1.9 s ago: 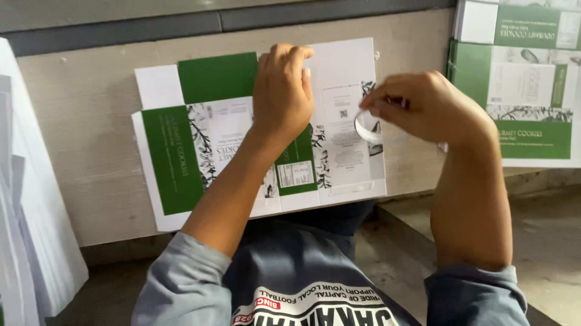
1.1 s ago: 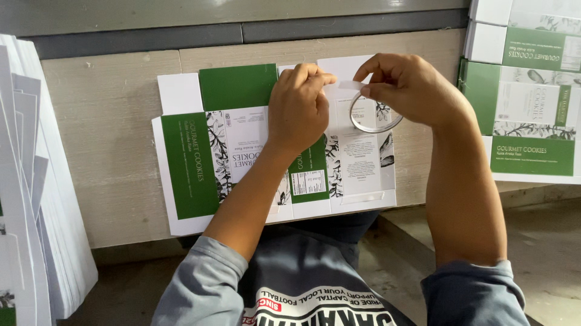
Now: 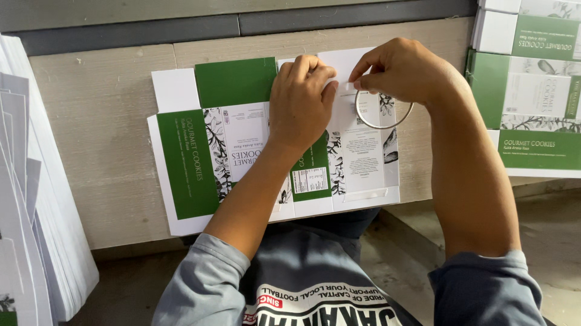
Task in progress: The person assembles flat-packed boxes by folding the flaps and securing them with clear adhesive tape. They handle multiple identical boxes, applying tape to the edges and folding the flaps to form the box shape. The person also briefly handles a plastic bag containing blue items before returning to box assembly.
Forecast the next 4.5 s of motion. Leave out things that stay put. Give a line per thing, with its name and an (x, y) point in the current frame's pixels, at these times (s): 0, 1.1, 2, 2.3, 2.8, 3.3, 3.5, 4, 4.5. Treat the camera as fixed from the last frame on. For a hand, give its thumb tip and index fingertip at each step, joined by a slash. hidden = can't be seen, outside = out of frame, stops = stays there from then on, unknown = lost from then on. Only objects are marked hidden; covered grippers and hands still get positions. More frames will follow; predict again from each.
thin, nearly empty tape roll: (383, 104) (408, 102) (412, 98) (417, 91) (417, 93) (458, 145) (419, 169) (407, 222) (342, 271)
left hand: (332, 83)/(332, 77) (333, 84)/(331, 78) (374, 77)/(374, 39) (376, 77)/(376, 36) (378, 77)/(378, 40) (382, 78)/(372, 37) (344, 67)/(357, 40) (354, 105)/(372, 88) (325, 126)/(345, 103)
right hand: (359, 84)/(352, 86) (371, 86)/(397, 88) (409, 74)/(402, 72) (411, 68)/(401, 67) (412, 67)/(402, 64) (456, 119)/(441, 104) (435, 156)/(427, 144) (415, 220)/(415, 197) (343, 256)/(331, 245)

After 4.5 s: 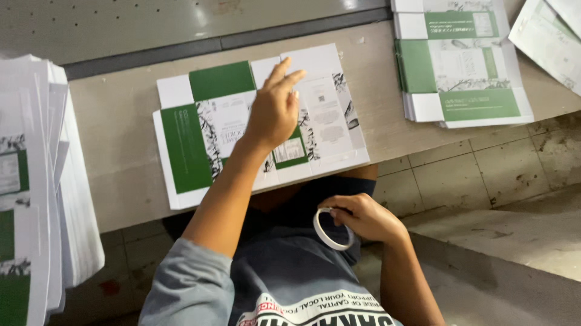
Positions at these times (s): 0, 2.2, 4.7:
left hand: (293, 94)/(304, 72) (254, 210)/(245, 184) (267, 266)/(251, 214)
right hand: (332, 212)/(320, 206) (430, 212)/(437, 209) (260, 281)/(252, 210)

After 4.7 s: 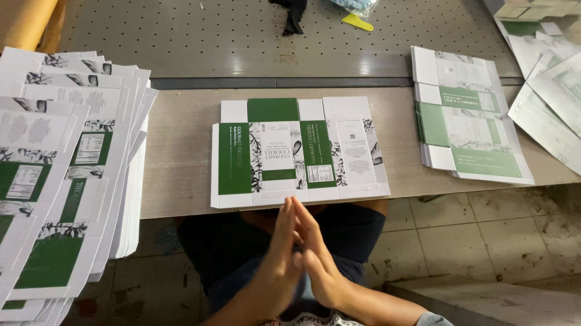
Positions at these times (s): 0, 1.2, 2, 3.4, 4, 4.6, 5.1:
left hand: (301, 259)/(291, 213) (255, 207)/(257, 191) (255, 207)/(256, 191) (255, 208)/(257, 191) (272, 208)/(260, 188) (294, 151)/(291, 131) (307, 159)/(301, 134)
right hand: (305, 258)/(296, 206) (331, 187)/(326, 178) (331, 187)/(326, 178) (332, 188)/(326, 179) (334, 187)/(329, 179) (331, 184)/(327, 176) (332, 120)/(334, 103)

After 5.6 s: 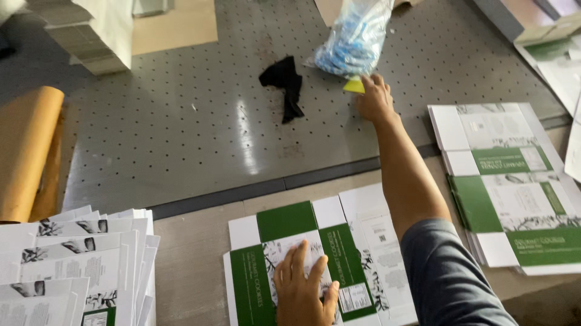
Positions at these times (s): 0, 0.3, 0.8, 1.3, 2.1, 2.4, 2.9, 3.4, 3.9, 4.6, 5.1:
clear plastic bag of blue packets: (354, 41) (355, 53) (351, 131) (338, 155) (325, 146) (332, 133) (350, 139) (340, 148) (353, 117) (407, 188) (407, 188)
full white tape roll: hidden hidden hidden hidden hidden hidden (455, 152) (328, 186) (342, 136) (345, 318) outside
blue plastic tape wrapper: hidden hidden hidden hidden hidden hidden (455, 152) (328, 186) (342, 136) (345, 314) outside
left hand: (334, 283)/(324, 260) (335, 280)/(324, 256) (334, 286)/(325, 260) (336, 288)/(326, 263) (336, 289)/(326, 263) (334, 289)/(325, 265) (336, 289)/(326, 265) (333, 290)/(324, 265) (331, 287)/(325, 263) outside/(329, 310) outside
right hand: (357, 95)/(360, 76) (355, 107)/(355, 101) (281, 193)/(275, 160) (406, 159)/(405, 145) (357, 173)/(357, 144) (367, 142)/(365, 145) (473, 160)/(462, 160) (344, 188)/(324, 187) (342, 144)/(337, 130) (374, 310)/(368, 284) outside

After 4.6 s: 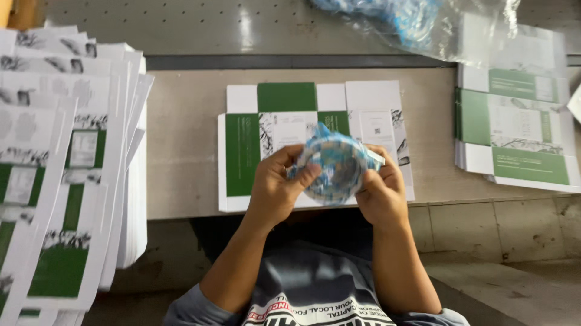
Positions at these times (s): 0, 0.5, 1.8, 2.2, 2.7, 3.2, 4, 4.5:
full white tape roll: (332, 168) (333, 197) (317, 216) (311, 230) (286, 200) (316, 190) (389, 211) (327, 215)
blue plastic tape wrapper: (333, 165) (333, 194) (318, 214) (315, 227) (285, 219) (282, 233) hidden hidden
left hand: (326, 167)/(320, 153) (316, 203)/(310, 201) (307, 222)/(299, 227) (296, 211)/(291, 224) (276, 199)/(281, 184) (235, 221)/(244, 207) (180, 252)/(151, 257) (255, 216)/(244, 199)
right hand: (360, 170)/(359, 151) (346, 200)/(355, 186) (317, 218)/(325, 199) (340, 247)/(333, 221) (315, 235)/(304, 217) (338, 196)/(333, 201) (383, 193)/(380, 187) (343, 207)/(338, 196)

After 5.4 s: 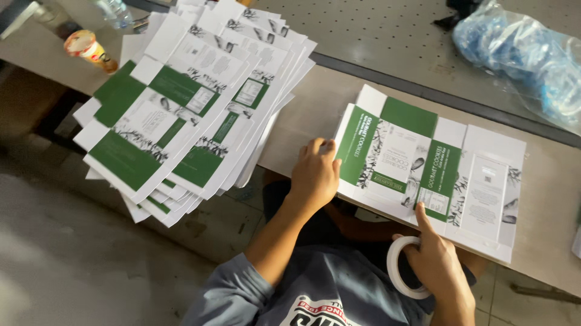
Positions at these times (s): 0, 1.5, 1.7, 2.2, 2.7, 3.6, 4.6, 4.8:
green and white flat cookie box: (428, 172) (418, 122) (419, 124) (419, 124) (419, 124) (419, 124) (409, 129) (409, 128)
full white tape roll: (413, 267) (448, 287) (461, 244) (423, 213) (422, 204) (405, 246) (406, 223) (404, 222)
left hand: (338, 161)/(333, 145) (404, 189)/(408, 194) (407, 213)/(413, 222) (397, 212)/(404, 192) (409, 209)/(418, 172) (393, 241)/(393, 235) (359, 182)/(364, 180) (355, 181)/(364, 180)
right hand: (405, 242)/(420, 202) (436, 252)/(455, 226) (478, 244)/(499, 214) (443, 230)/(476, 200) (440, 226)/(444, 216) (407, 252)/(407, 238) (399, 195)/(392, 197) (396, 195)/(390, 196)

